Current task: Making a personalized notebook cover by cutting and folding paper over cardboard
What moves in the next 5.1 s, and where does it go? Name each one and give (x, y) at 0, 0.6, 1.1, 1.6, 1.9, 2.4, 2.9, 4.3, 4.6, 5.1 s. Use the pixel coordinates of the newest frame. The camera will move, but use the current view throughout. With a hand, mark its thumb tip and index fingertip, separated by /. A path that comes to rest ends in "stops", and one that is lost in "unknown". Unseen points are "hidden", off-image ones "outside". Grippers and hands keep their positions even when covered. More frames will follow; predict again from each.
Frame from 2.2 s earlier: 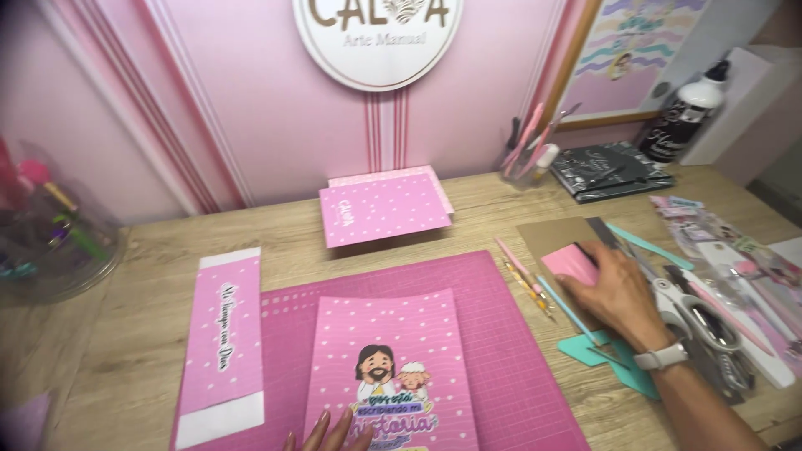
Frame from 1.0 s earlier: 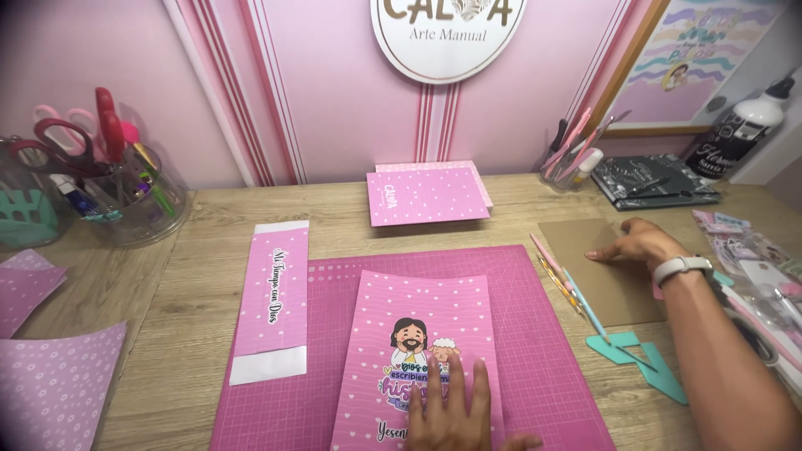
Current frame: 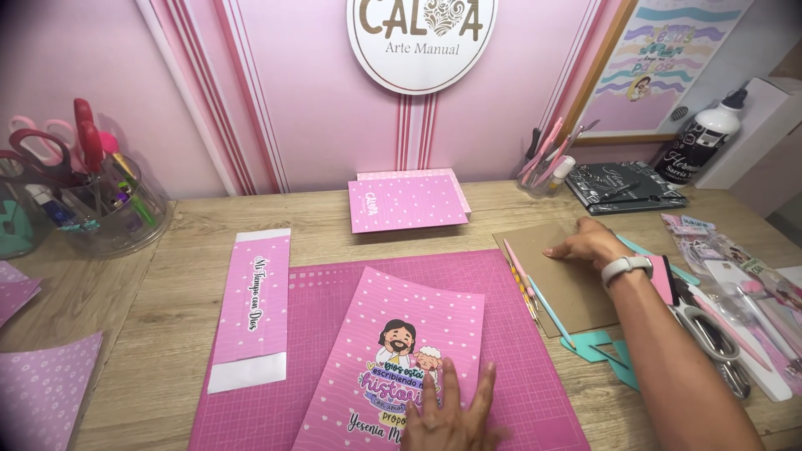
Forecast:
pink illustrated cover sheet: (399, 370) (399, 351) (390, 374) (394, 306) (316, 304) (403, 283) (405, 287) (404, 116) (405, 108) (418, 85)
brown cardboard panel: (560, 276) (588, 269) (591, 217) (453, 307) (379, 282) hidden hidden hidden hidden hidden
left hand: (508, 427)/(490, 361) (579, 338)/(558, 284) (485, 389)/(482, 332) (438, 325)/(390, 255) (355, 301)/(256, 251) (315, 293)/(271, 262) (327, 301)/(312, 280) (297, 102)/(275, 93) (295, 99)/(262, 120) (288, 96)/(206, 71)
right hand: (545, 254)/(578, 225) (586, 232)/(603, 203) (618, 193)/(632, 171) (477, 249)/(496, 215) (426, 422)/(415, 314) (475, 289)/(477, 274) (471, 287)/(472, 264) (482, 121)/(497, 99) (489, 106)/(530, 96) (486, 121)/(511, 75)

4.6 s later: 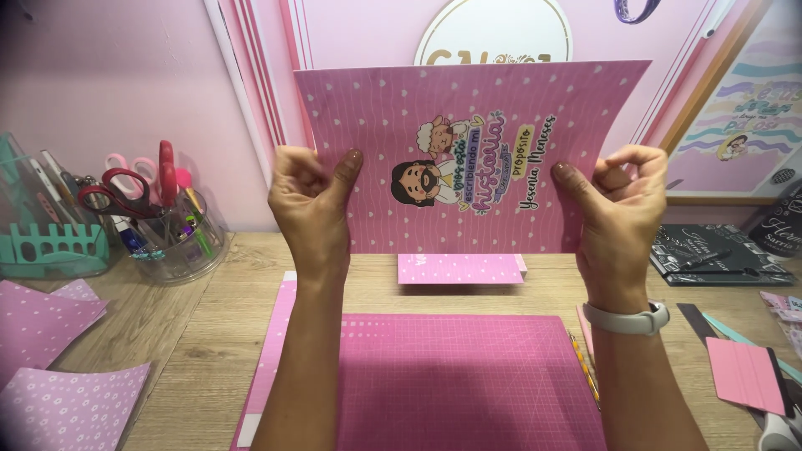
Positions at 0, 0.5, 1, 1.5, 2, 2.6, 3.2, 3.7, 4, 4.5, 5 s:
pink illustrated cover sheet: (466, 163) (481, 139) (470, 144) (483, 134) (475, 122) (465, 129) (465, 130) (462, 128) (464, 135) (469, 159) (483, 215)
left hand: (356, 155)/(321, 175) (349, 154)/(275, 123) (425, 198)/(412, 185) (406, 191)/(393, 160) (404, 194)/(388, 158) (398, 198)/(389, 167) (394, 193)/(389, 169) (395, 194)/(391, 175) (394, 205)/(394, 180) (399, 217)/(395, 188) (421, 208)/(380, 172)
right hand: (561, 169)/(610, 161) (556, 182)/(588, 136) (522, 199)/(541, 177) (517, 193)/(527, 182) (509, 195)/(518, 183) (518, 193)/(517, 191) (515, 194)/(514, 189) (516, 194)/(516, 187) (515, 195)/(516, 190) (513, 193)/(518, 189) (564, 177)/(576, 167)

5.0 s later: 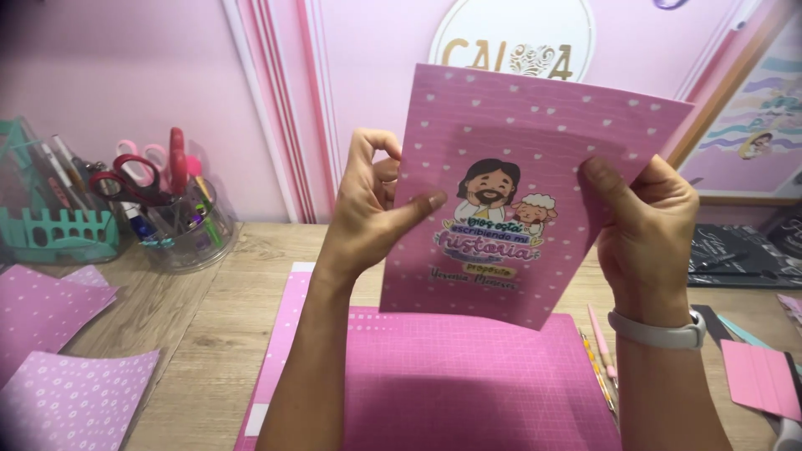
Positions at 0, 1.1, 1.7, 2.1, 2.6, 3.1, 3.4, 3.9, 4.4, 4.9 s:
pink illustrated cover sheet: (501, 207) (501, 212) (500, 208) (447, 166) (503, 118) (481, 101) (483, 104) (499, 149) (523, 186) (489, 98)
left hand: (441, 196)/(400, 159) (455, 205)/(445, 128) (450, 205)/(450, 142) (395, 170)/(366, 112) (423, 195)/(439, 168) (407, 189)/(419, 141) (407, 194)/(421, 147) (423, 245)/(419, 156) (426, 260)/(435, 183) (401, 173)/(403, 99)
right hand: (589, 168)/(602, 157) (602, 163)/(622, 146) (605, 162)/(621, 145) (511, 220)/(510, 193) (560, 174)/(582, 159) (529, 191)/(542, 181) (534, 192)/(543, 173) (573, 214)/(572, 190) (582, 262)/(580, 237) (537, 165)/(555, 139)

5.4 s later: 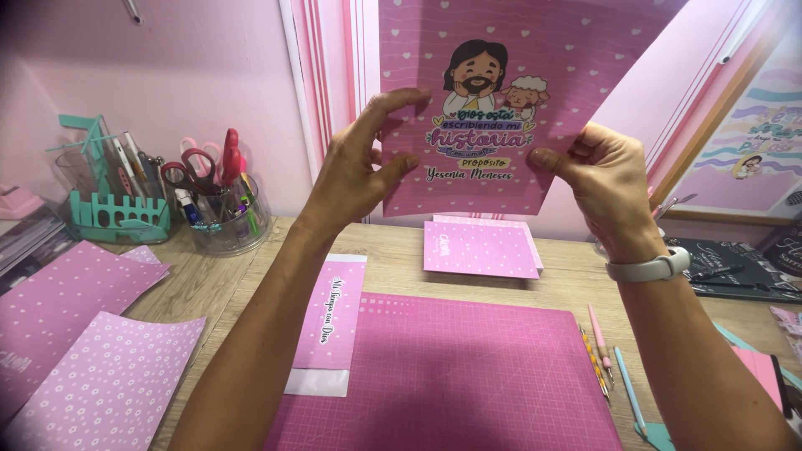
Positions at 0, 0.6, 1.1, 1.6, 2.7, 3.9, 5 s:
pink illustrated cover sheet: (486, 100) (486, 102) (491, 104) (496, 132) (462, 420) stops
left hand: (421, 158)/(426, 98) (421, 160)/(426, 96) (420, 164)/(421, 96) (425, 188)/(428, 124) (391, 402)/(386, 351) outside/(400, 394) outside/(409, 394)
right hand: (522, 155)/(536, 135) (520, 158)/(535, 139) (524, 162)/(538, 139) (537, 187)/(547, 187) outside outside/(543, 433) outside/(540, 439)

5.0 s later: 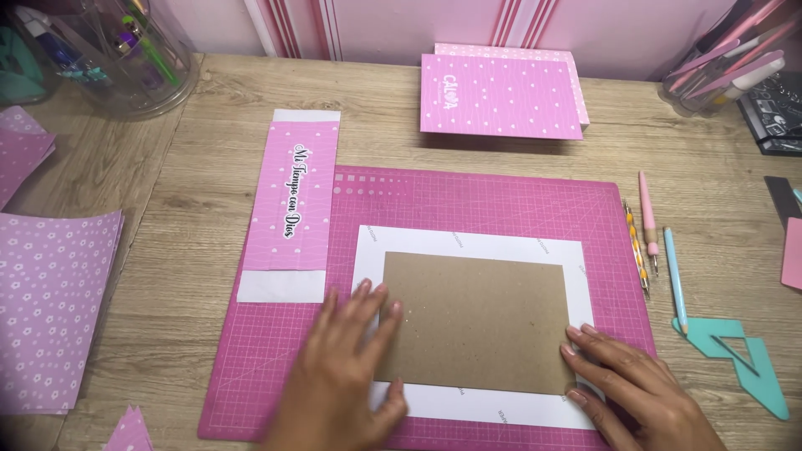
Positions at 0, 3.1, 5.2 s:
yellow embossing stylus: (635, 247) (403, 368) (418, 228)
right hand: (575, 396)/(564, 351) (369, 391)/(367, 388) (387, 245)/(392, 254)

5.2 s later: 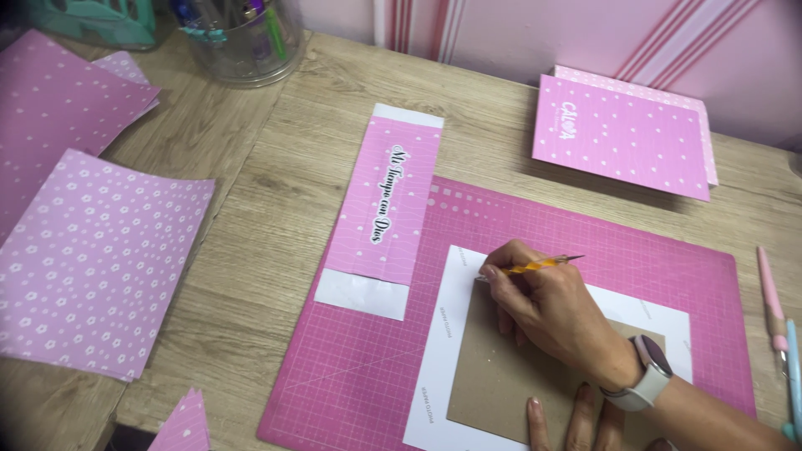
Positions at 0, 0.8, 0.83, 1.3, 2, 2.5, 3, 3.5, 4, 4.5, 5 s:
brown cardboard panel: (539, 370) (539, 370) (539, 370) (539, 370) (539, 370) (567, 388) (675, 276) (704, 214) (716, 207) stops
yellow embossing stylus: (533, 266) (669, 317) (667, 316) outside outside outside outside hidden hidden hidden hidden
pink craft knife: (771, 301) (771, 301) (771, 301) (771, 301) (771, 301) (773, 262) outside outside (545, 236) stops
light blue pencil: (793, 370) (793, 370) (793, 370) (793, 370) outside outside outside outside hidden hidden hidden
left hand: (669, 448)/(667, 426) outside/(658, 444) outside/(656, 446) unknown
right hand: (488, 274)/(489, 283) (604, 309)/(600, 317) (604, 311)/(600, 317) outside outside (778, 318)/(789, 327) (783, 294)/(798, 278) (782, 192)/(715, 200) (489, 248)/(495, 247) stops

